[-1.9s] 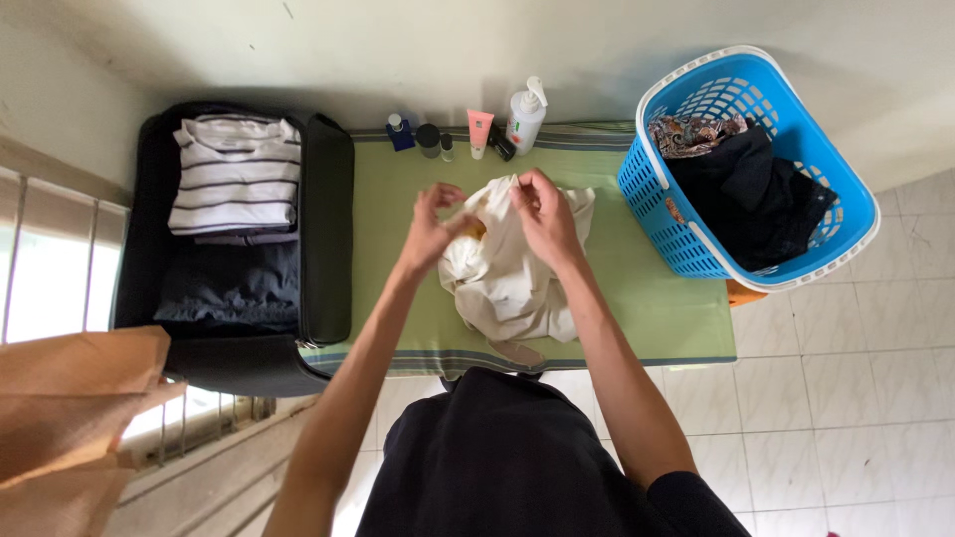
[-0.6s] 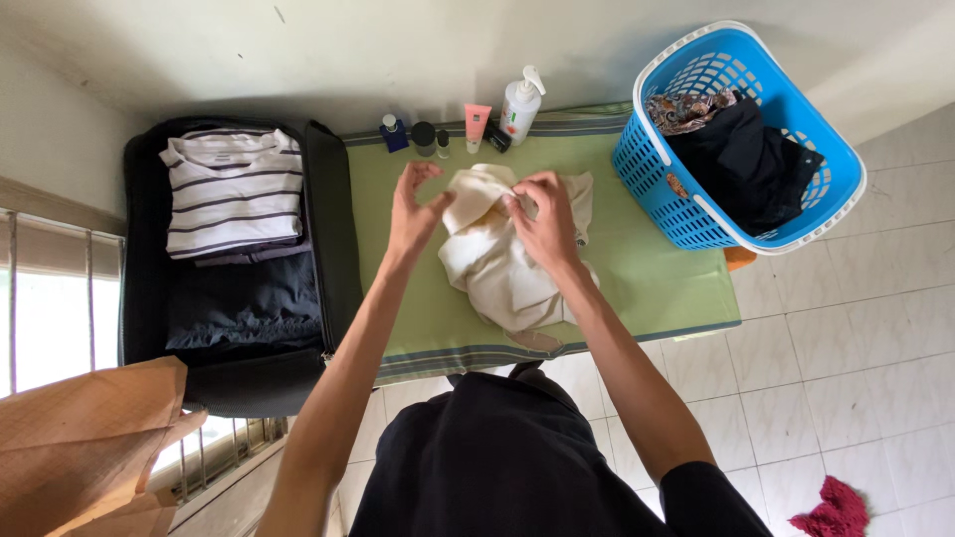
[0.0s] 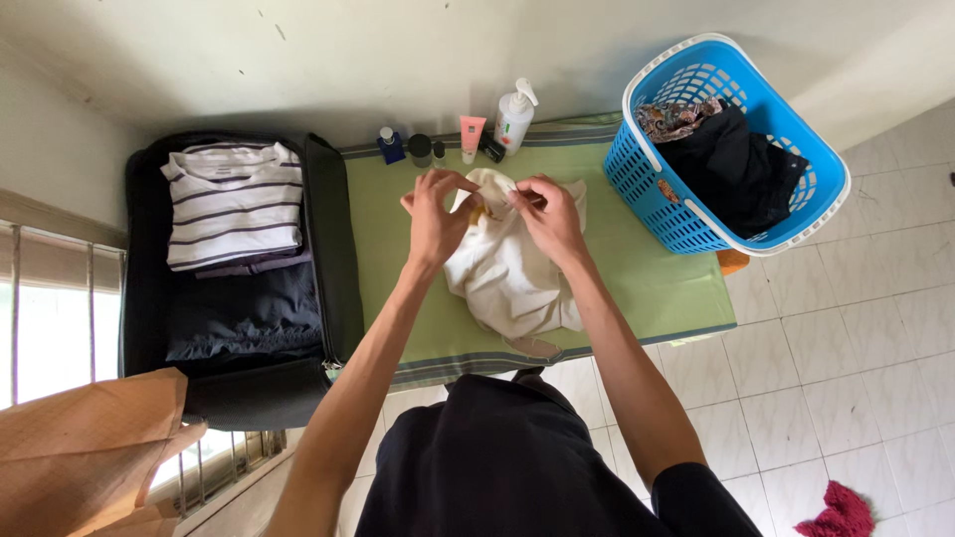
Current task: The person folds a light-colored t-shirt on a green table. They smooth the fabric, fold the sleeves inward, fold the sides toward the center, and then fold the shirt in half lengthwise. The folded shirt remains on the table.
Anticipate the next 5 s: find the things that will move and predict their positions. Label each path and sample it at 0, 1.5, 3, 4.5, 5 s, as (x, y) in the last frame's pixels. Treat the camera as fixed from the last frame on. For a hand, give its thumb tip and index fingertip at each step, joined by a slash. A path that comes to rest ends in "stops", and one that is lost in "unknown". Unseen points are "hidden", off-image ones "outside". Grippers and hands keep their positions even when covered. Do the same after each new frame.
left hand: (479, 201)/(474, 191) (477, 237)/(489, 221) (450, 203)/(449, 195) (443, 191)/(437, 193) (414, 254)/(410, 229)
right hand: (510, 193)/(515, 194) (517, 213)/(512, 213) (504, 221)/(512, 217) (509, 223)/(512, 220) (495, 261)/(489, 248)

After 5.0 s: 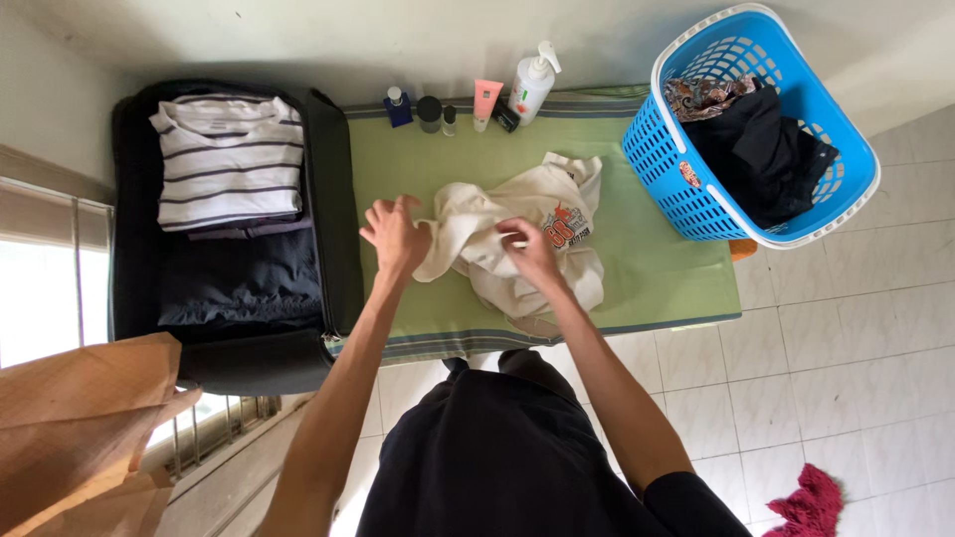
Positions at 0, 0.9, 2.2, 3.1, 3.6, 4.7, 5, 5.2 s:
cream t-shirt: (510, 239) (512, 234) (508, 246) (513, 275) (498, 270) (509, 249) (504, 251) (501, 251)
left hand: (419, 231)/(415, 204) (492, 218)/(489, 191) (423, 263)/(417, 244) (468, 237)/(461, 232) (441, 212)/(442, 220) (494, 199)/(487, 168) (474, 204)/(473, 174) (452, 197)/(445, 169)
right hand: (502, 241)/(497, 227) (560, 211)/(555, 193) (557, 176)/(561, 177) (585, 238)/(586, 240) (573, 242)/(572, 241) (566, 234)/(549, 223) (534, 245)/(518, 205) (522, 262)/(508, 222)

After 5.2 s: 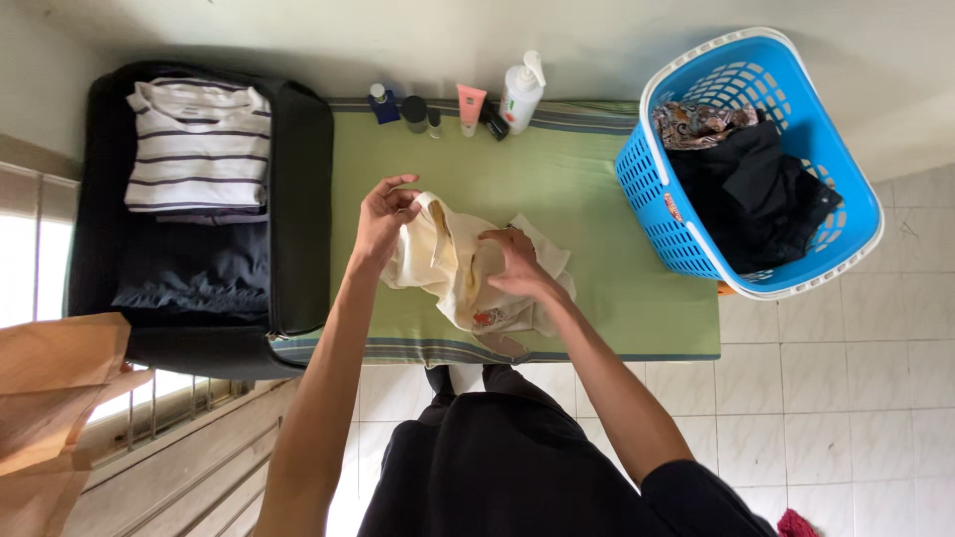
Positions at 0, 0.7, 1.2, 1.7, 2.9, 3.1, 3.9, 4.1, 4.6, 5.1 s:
cream t-shirt: (466, 268) (456, 273) (462, 284) (459, 285) (526, 284) (518, 282) (370, 251) (304, 257) (363, 261) (474, 244)
left hand: (420, 209)/(416, 180) (410, 220)/(406, 191) (399, 226)/(405, 213) (397, 198)/(399, 195) (452, 221)/(457, 204) (438, 216)/(438, 206) (193, 204)/(177, 191) (107, 221)/(83, 216) (293, 256)/(287, 246) (511, 299)/(505, 286)
right hand: (491, 280)/(482, 238) (462, 286)/(465, 277) (547, 238)/(551, 238) (525, 290)/(533, 279) (648, 238)/(649, 244) (634, 226)/(621, 237) (441, 117)/(439, 129) (380, 99)/(379, 109) (475, 132)/(472, 132) (601, 184)/(612, 154)

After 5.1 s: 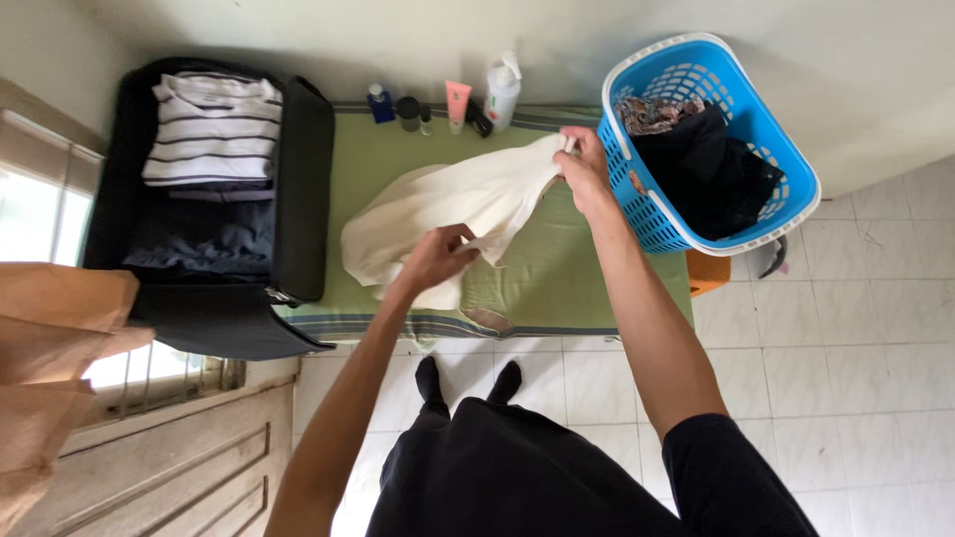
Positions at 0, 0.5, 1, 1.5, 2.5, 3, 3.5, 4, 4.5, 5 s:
cream t-shirt: (443, 209) (481, 215) (477, 228) (477, 222) (497, 220) (484, 218) (485, 216) (485, 216) (473, 217) (466, 217)
left hand: (476, 255)/(472, 246) (564, 297)/(571, 258) (450, 275)/(456, 258) (369, 261)/(344, 253) (439, 318)/(442, 283) (376, 281)/(379, 265) (407, 253)/(406, 236) (392, 205)/(397, 195) (371, 195)/(371, 192) (379, 229)/(387, 194)
right hand: (555, 155)/(563, 130) (581, 165)/(576, 127) (537, 270)/(542, 237) (537, 298)/(570, 289) (483, 286)/(482, 274) (436, 294)/(437, 276) (466, 299)/(470, 290) (471, 276)/(477, 271) (466, 272)/(459, 256) (454, 277)/(461, 266)

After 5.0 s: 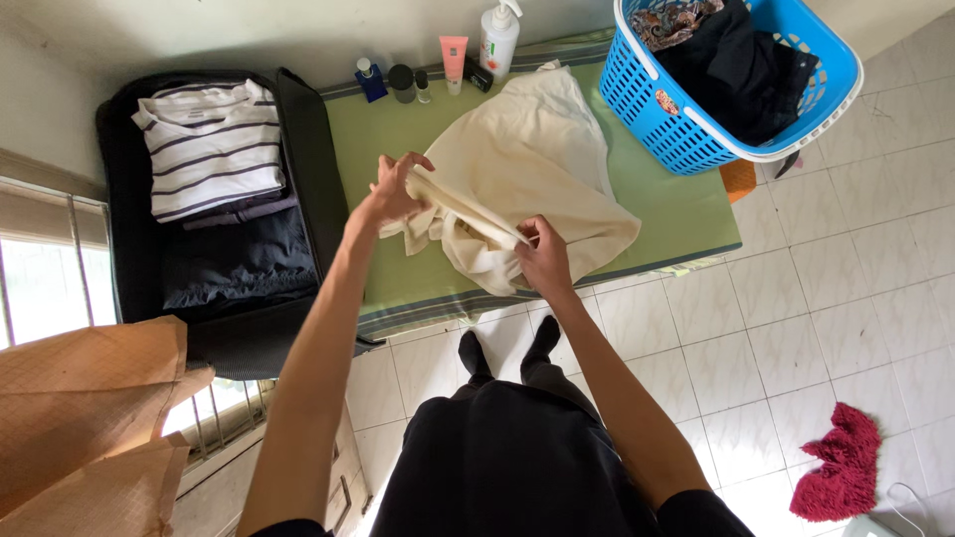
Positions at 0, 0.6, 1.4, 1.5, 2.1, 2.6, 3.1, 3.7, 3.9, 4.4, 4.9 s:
cream t-shirt: (519, 179) (507, 175) (479, 180) (478, 184) (485, 183) (504, 191) (501, 197) (500, 197) (498, 197) (495, 199) (510, 204)
left hand: (427, 210)/(429, 172) (371, 161)/(365, 153) (348, 114)/(312, 82) (352, 136)/(331, 108) (444, 259)/(453, 238) (450, 291)/(443, 270) (443, 302)/(432, 277) (426, 294)/(400, 285) (426, 294)/(420, 277) (414, 290)/(418, 291) (370, 266)/(368, 267)
right hand: (519, 245)/(524, 232) (537, 247)/(538, 242) (455, 274)/(449, 275) (457, 300)/(447, 271) (593, 253)/(608, 233) (640, 246)/(637, 236) (652, 258)/(645, 241) (646, 263)/(638, 249) (645, 264)/(637, 250) (631, 252)/(632, 244) (683, 215)/(679, 222)

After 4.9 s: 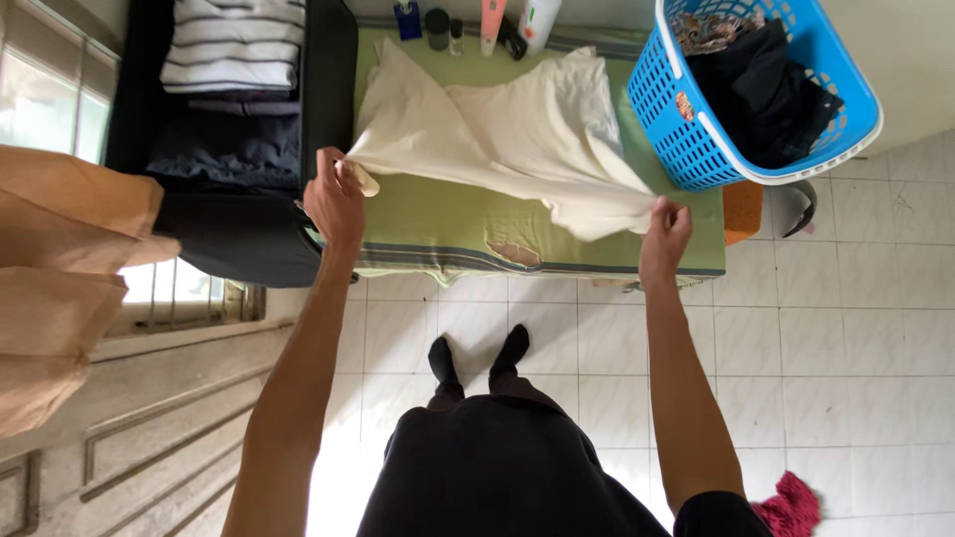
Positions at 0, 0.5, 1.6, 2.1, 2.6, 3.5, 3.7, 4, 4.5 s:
cream t-shirt: (492, 139) (496, 149) (502, 175) (496, 136) (511, 6) (497, 24) (492, 95) (483, 136) (487, 150)
left hand: (344, 159)/(343, 160) (308, 130)/(302, 129) (326, 169)/(339, 157) (361, 95)/(364, 87) outside (308, 3)/(315, 4) (353, 110)/(353, 102) (370, 203)/(371, 201) (370, 235)/(369, 234)
right hand: (660, 199)/(655, 207) (699, 184)/(696, 187) (675, 219)/(682, 224) (622, 178)/(622, 153) outside (711, 31)/(715, 17) (675, 142)/(675, 132) (643, 221)/(640, 204) (637, 247)/(629, 233)

